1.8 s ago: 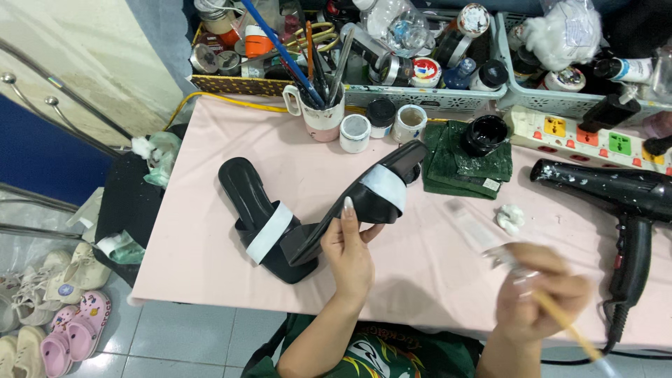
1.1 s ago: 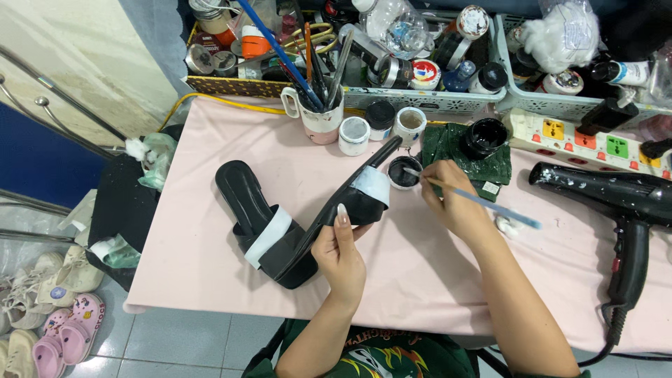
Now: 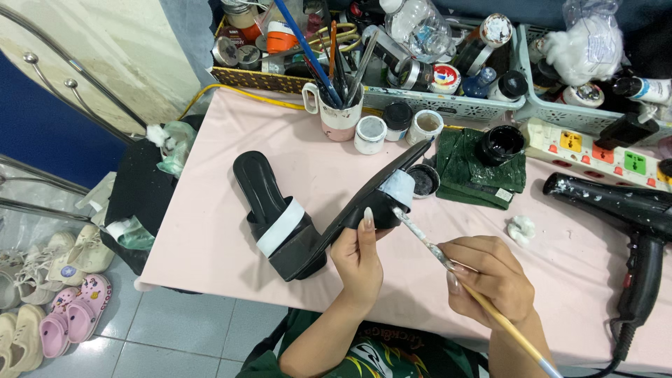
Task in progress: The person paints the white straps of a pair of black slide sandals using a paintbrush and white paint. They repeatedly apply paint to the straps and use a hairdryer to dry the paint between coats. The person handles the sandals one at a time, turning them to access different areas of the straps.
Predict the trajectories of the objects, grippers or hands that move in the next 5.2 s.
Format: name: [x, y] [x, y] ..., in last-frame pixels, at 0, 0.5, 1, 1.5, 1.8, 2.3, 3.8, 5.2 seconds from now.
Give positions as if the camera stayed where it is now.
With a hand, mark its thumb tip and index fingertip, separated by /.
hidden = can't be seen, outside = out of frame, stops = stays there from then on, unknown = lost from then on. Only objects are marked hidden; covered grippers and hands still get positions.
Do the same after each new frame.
black slide sandal with white strap: [368, 205] [363, 205] [370, 201] [399, 200] [397, 197] [395, 189] [396, 185] [376, 211]
wooden paintbrush with blue end: [470, 291] [477, 292] [514, 261] [477, 259] [477, 259] [571, 288] [536, 310] [551, 293]
black hairdryer: [633, 210] [633, 210] [633, 210] [633, 210] [633, 210] [633, 210] [633, 210] outside
left hand: [368, 221]/[380, 209] [362, 213]/[380, 222] [357, 208]/[378, 224] [356, 203]/[380, 203] [355, 205]/[379, 205] [351, 200]/[376, 196] [352, 195]/[375, 188] [415, 225]/[413, 212]
right hand: [446, 270]/[464, 269] [454, 268]/[467, 268] [493, 231]/[495, 224] [648, 278]/outside [483, 246]/[500, 222] [574, 287]/[552, 258] [489, 274]/[493, 275] [644, 302]/outside

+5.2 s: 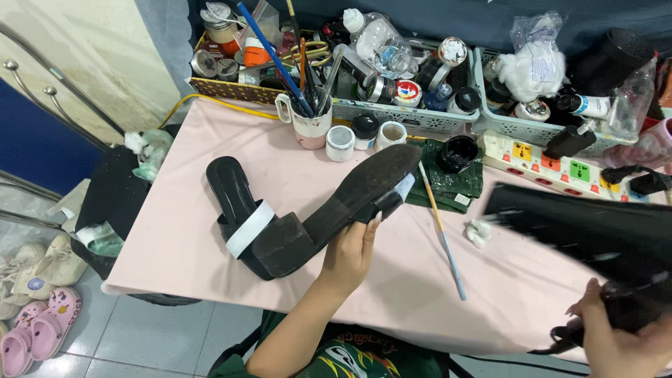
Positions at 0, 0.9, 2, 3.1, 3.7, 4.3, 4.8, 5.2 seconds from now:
black slide sandal with white strap: [341, 210] [338, 206] [365, 185] [361, 190] [339, 208] [340, 209] [345, 200] [359, 200]
black hairdryer: [609, 239] [570, 257] [560, 270] [580, 281] [567, 283] [565, 275] [600, 231] [601, 224]
left hand: [377, 222]/[376, 211] [346, 214]/[368, 213] [324, 194]/[349, 184] [331, 196]/[352, 190] [377, 223]/[378, 216] [375, 226]/[381, 219] [348, 215]/[353, 231] [339, 209]/[344, 226]
right hand: [582, 290]/[608, 288] [521, 284]/[578, 262] [515, 282]/[604, 263] [546, 294]/[614, 281] [558, 292]/[608, 286] [572, 286]/[601, 286] [595, 273]/[605, 279] [573, 262]/[609, 272]

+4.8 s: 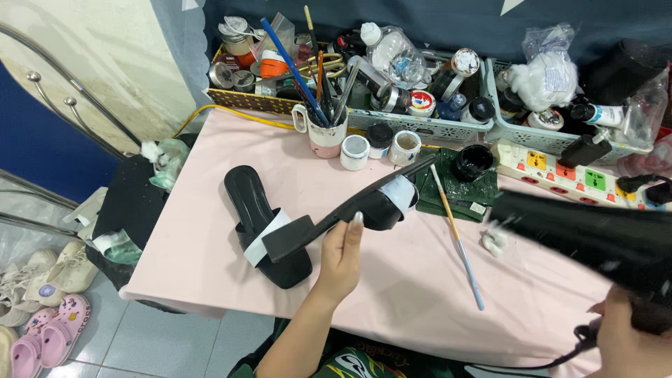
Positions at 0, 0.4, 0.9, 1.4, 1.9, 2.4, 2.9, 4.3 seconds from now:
black slide sandal with white strap: [355, 208] [368, 208] [372, 214] [379, 222] [385, 226] [386, 229] [373, 229] [375, 234]
black hairdryer: [609, 242] [610, 234] [586, 231] stops
left hand: [359, 222]/[363, 239] [349, 217]/[354, 233] [367, 226]/[377, 219] [396, 242]/[401, 237] [400, 242]/[406, 238] [400, 237]/[406, 236] [406, 242]/[397, 237] [388, 241]/[390, 232]
right hand: [606, 283]/[616, 290] [582, 272]/[620, 283] [538, 264]/[541, 260] [431, 286]/[436, 253] [448, 288]/[442, 250] [462, 288]/[441, 248] [465, 279]/[439, 237] [420, 273]/[427, 249]

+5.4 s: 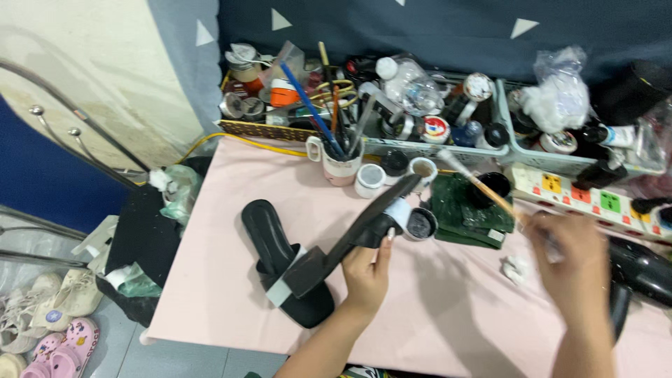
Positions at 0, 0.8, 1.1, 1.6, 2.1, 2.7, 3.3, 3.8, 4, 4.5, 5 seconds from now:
black slide sandal with white strap: [360, 233] [354, 229] [354, 229] [356, 229] [353, 228] [349, 228] [358, 228] [394, 229] [396, 232] [396, 231] [388, 234]
wooden paintbrush with blue end: [504, 205] [365, 123] [385, 119] stops
thin clear-handled brush: [359, 126] [359, 126] [353, 123] [363, 106] [359, 103] [490, 196] [480, 228] [496, 235] [483, 242] [486, 243] [475, 243]
left hand: [387, 239]/[385, 228] [385, 232]/[389, 227] [385, 233]/[387, 227] [387, 232]/[390, 232] [384, 231]/[387, 224] [381, 230]/[380, 226] [384, 227]/[383, 216] [349, 222]/[369, 223] [348, 224]/[374, 211] [361, 235]/[391, 211] [377, 257]/[393, 238]
right hand: [525, 229]/[529, 222] [359, 102]/[353, 103] [365, 113]/[367, 109] [383, 83]/[379, 77] [377, 81]/[381, 77] [535, 203]/[522, 195] [497, 247]/[494, 240] [506, 255]/[500, 251] [494, 261]/[486, 255] [494, 264]/[486, 256] [493, 271]/[483, 262]

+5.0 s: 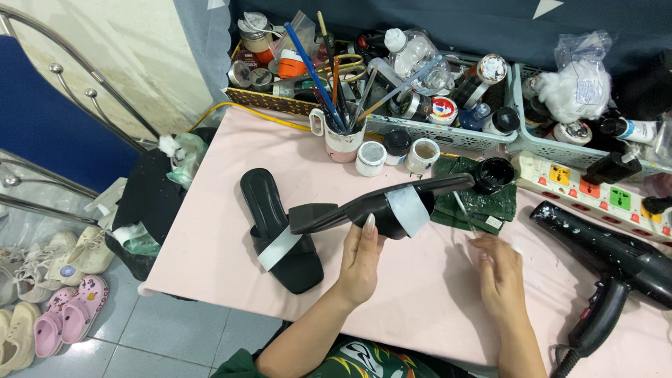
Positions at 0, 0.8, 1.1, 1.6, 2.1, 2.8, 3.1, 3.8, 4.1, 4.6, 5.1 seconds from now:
black slide sandal with white strap: [380, 208] [336, 199] [373, 217] [380, 217] [373, 216] [353, 212] stops
wooden paintbrush with blue end: [392, 92] [392, 92] [392, 92] [384, 72] [440, 72] [497, 168] [518, 190] [547, 239] [596, 224] [589, 207] [600, 223]
thin clear-handled brush: [470, 226] [459, 224] [460, 234] stops
left hand: [368, 229]/[385, 212] [336, 218]/[347, 207] [393, 243]/[398, 227] [401, 243]/[404, 235] [391, 240]/[397, 229] [369, 226]/[376, 219] stops
right hand: [486, 254]/[477, 244] [463, 264]/[467, 244] [447, 153]/[463, 121] [368, 70]/[377, 76] [425, 56]/[427, 70] [497, 158]/[507, 162] [519, 187]/[528, 186] [545, 232]/[542, 229] [632, 223]/[614, 230] [601, 195]/[593, 205] outside/[670, 246]

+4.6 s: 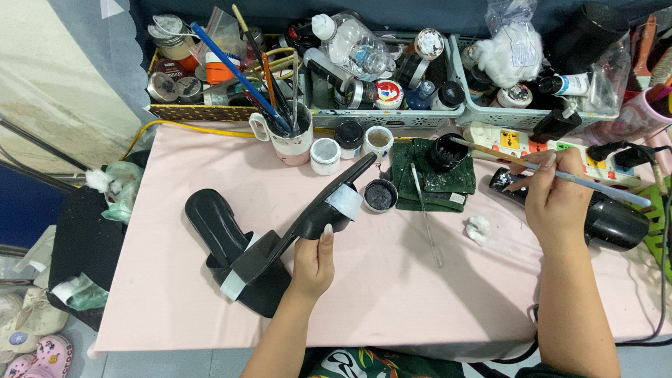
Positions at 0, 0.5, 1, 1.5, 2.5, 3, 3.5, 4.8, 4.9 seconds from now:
black slide sandal with white strap: [310, 218] [310, 217] [318, 221] [320, 221] [324, 228] [323, 228] [322, 230] [319, 225] [317, 225]
wooden paintbrush with blue end: [538, 168] [550, 180] [559, 203] [534, 236] [500, 244] [474, 246] [472, 248] [495, 255] [491, 256]
left hand: [330, 230]/[335, 217] [332, 231]/[337, 219] [349, 244]/[348, 229] [349, 250]/[345, 231] [355, 257]/[355, 237] [356, 256]/[355, 237] [356, 256]/[355, 237] [347, 256]/[346, 239] [346, 255]/[345, 238]
right hand: [547, 156]/[541, 166] [629, 193]/[612, 193] [592, 220]/[575, 235] [556, 242]/[540, 244] [515, 237]/[519, 249] [482, 229]/[502, 228] [479, 232]/[500, 232] [496, 238]/[523, 239] [495, 239]/[521, 241]

